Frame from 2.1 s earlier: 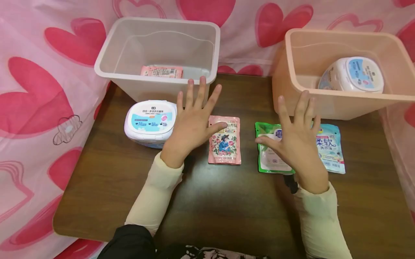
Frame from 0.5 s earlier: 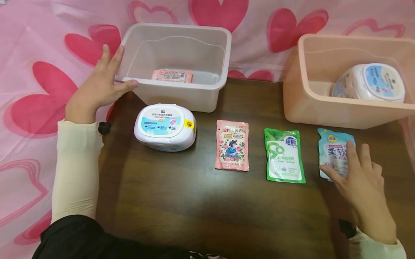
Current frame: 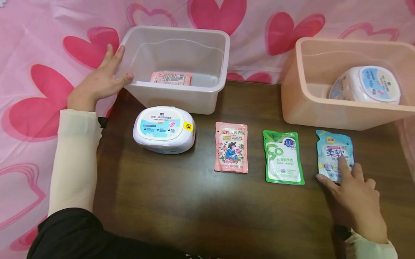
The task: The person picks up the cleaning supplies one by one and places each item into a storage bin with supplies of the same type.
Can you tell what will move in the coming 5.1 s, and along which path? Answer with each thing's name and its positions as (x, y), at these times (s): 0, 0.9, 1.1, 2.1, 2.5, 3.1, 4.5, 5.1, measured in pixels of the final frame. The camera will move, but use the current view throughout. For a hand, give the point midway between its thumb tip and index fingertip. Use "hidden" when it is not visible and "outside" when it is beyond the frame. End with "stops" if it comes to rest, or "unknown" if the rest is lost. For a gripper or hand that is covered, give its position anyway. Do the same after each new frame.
blue detergent pouch: (335, 155) (337, 154) (339, 155) (348, 156) (352, 155) (364, 149) (262, 82) (225, 65)
right hand: (336, 165) (347, 165) (348, 165) (361, 168) (358, 165) (351, 147) (272, 82) (235, 72)

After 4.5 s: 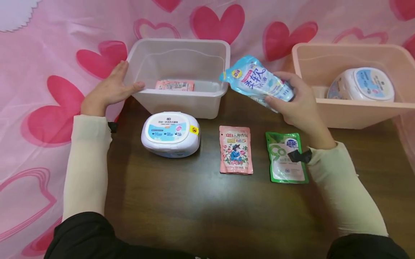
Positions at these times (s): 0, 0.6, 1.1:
blue detergent pouch: (258, 83) (226, 72) (219, 61)
right hand: (270, 85) (235, 77) (226, 66)

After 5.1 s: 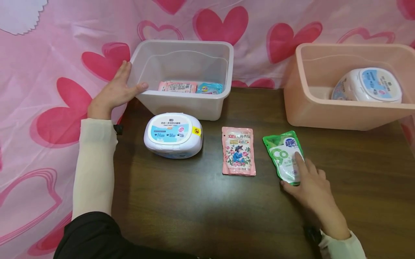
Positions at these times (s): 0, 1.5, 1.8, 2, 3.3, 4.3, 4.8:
green and white detergent pouch: (285, 157) (294, 152) (298, 149) (299, 147) (227, 84) (224, 82) (222, 78)
right hand: (292, 169) (311, 160) (312, 155) (312, 152) (242, 89) (240, 88) (240, 84)

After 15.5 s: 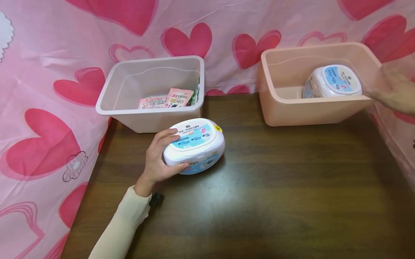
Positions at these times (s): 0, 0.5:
white laundry pod tub with blue label: (195, 146) (216, 128)
left hand: (182, 151) (201, 135)

